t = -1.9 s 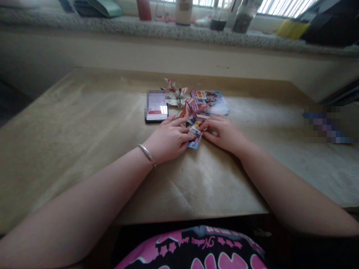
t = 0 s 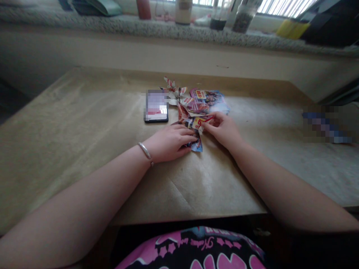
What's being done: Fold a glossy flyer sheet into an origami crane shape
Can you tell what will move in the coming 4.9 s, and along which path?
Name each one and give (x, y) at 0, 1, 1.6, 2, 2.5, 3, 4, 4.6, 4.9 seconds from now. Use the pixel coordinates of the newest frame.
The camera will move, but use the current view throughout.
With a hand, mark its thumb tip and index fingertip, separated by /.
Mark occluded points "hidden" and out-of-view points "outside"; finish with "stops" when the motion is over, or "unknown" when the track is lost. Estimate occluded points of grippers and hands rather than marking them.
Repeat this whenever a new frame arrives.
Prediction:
left hand: (193, 148)/(200, 142) (189, 150)/(196, 121) (190, 150)/(196, 114) (191, 147)/(196, 113) (189, 140)/(196, 109) (195, 135)/(191, 115) (196, 130)/(195, 122) (196, 126)/(194, 127) (196, 127)/(193, 128)
right hand: (200, 123)/(204, 119) (201, 132)/(204, 117) (201, 135)/(196, 113) (201, 134)/(193, 116) (199, 132)/(203, 129) (199, 134)/(194, 128) (202, 127)/(199, 127) (203, 127)/(201, 127) (203, 127)/(202, 129)

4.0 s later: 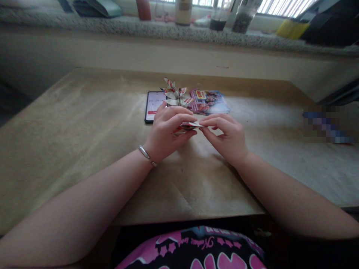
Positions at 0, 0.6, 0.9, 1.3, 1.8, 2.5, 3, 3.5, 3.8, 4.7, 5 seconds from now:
left hand: (197, 130)/(195, 123) (197, 126)/(195, 127) (196, 127)/(193, 128) (196, 129)/(194, 129) (197, 129)/(196, 130) (195, 127)/(191, 130) (196, 129)/(191, 131) (196, 131)/(192, 135) (195, 131)/(190, 137) (192, 129)/(187, 135) (191, 129)/(186, 135)
right hand: (203, 128)/(199, 128) (203, 127)/(201, 128) (203, 127)/(202, 129) (203, 128)/(203, 129) (202, 130)/(204, 131) (202, 131)/(203, 133) (201, 132)/(201, 133) (201, 134)/(200, 135) (199, 134)/(197, 136) (207, 132)/(206, 133) (207, 131)/(207, 133)

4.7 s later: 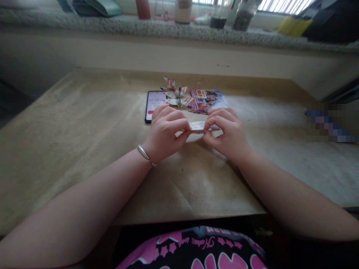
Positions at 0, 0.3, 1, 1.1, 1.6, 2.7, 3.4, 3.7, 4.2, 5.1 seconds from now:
folded glossy flyer sheet: (196, 127) (196, 127) (197, 123) (196, 120) (195, 119) (194, 114) (194, 121) (195, 120) (193, 121) (188, 114)
left hand: (193, 129)/(187, 134) (192, 129)/(186, 134) (188, 126)/(185, 129) (186, 125)/(185, 128) (183, 119)/(184, 122) (186, 119)/(181, 120) (184, 124)/(175, 119) (184, 125)/(174, 117) (187, 127)/(184, 115) (193, 123)/(183, 112)
right hand: (208, 131)/(207, 133) (208, 131)/(208, 133) (208, 129)/(206, 129) (208, 129)/(206, 127) (210, 125)/(209, 123) (205, 119)/(209, 122) (201, 125)/(213, 122) (201, 125)/(213, 120) (197, 126)/(210, 119) (189, 122)/(195, 118)

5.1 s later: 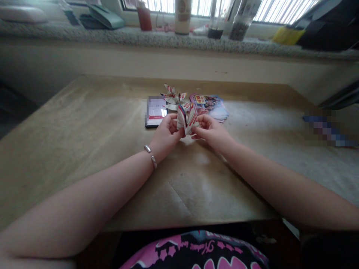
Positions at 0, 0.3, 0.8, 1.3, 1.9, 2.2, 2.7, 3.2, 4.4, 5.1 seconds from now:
folded glossy flyer sheet: (187, 121) (184, 120) (185, 125) (187, 129) (187, 131) (188, 133) (189, 136) (188, 136) (187, 125) (187, 123)
left hand: (191, 130)/(182, 119) (189, 129)/(181, 119) (189, 127)/(181, 127) (190, 126)/(183, 128) (191, 127)/(185, 126) (190, 130)/(186, 130) (189, 132)/(187, 133) (187, 132)/(188, 134) (190, 139)/(190, 120) (186, 137)/(185, 117)
right hand: (187, 129)/(194, 124) (186, 125)/(193, 123) (188, 127)/(193, 128) (191, 126)/(194, 127) (189, 128)/(193, 127) (189, 130)/(194, 131) (190, 132)/(194, 132) (190, 134)/(193, 134) (187, 131)/(192, 124) (183, 136)/(189, 126)

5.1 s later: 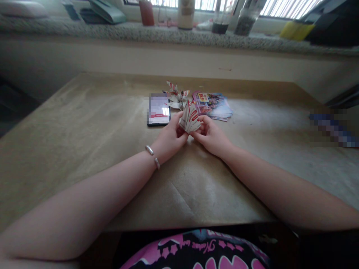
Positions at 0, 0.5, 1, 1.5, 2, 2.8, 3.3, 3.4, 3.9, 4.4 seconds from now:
folded glossy flyer sheet: (191, 121) (190, 124) (192, 122) (190, 125) (191, 130) (190, 131) (191, 131) (191, 133) (191, 134) (190, 129)
left hand: (190, 136)/(189, 115) (193, 138)/(191, 119) (191, 132)/(195, 122) (194, 127)/(191, 120) (196, 129)/(192, 125) (193, 127)/(193, 125) (199, 130)/(193, 126) (197, 129)/(192, 127) (195, 128)/(193, 124) (186, 133)/(188, 120)
right hand: (187, 134)/(193, 124) (190, 137)/(192, 126) (191, 133)/(193, 125) (190, 128)/(192, 128) (192, 126)/(195, 129) (191, 127)/(194, 130) (192, 126)/(196, 126) (192, 126)/(195, 124) (191, 125)/(196, 127) (190, 132)/(197, 126)

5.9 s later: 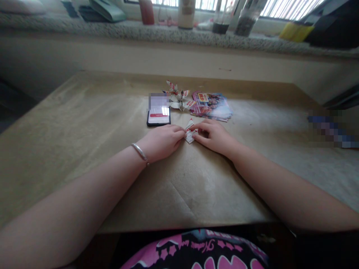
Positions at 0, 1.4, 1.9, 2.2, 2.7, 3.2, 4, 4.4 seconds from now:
folded glossy flyer sheet: (190, 132) (191, 132) (191, 132) (190, 132) (189, 132) (192, 136) (190, 140) (190, 141)
left hand: (181, 139)/(185, 139) (178, 145)/(188, 139) (179, 145)/(187, 135) (179, 145)/(187, 135) (180, 143)/(186, 138) (183, 148)/(190, 139) (181, 139)/(178, 140) (181, 139)/(180, 138)
right hand: (192, 138)/(189, 131) (187, 118)/(192, 119) (190, 126)/(194, 124) (194, 134)/(198, 133) (196, 135)/(194, 135) (193, 144)/(193, 138) (198, 139)/(197, 140) (197, 140)/(194, 135)

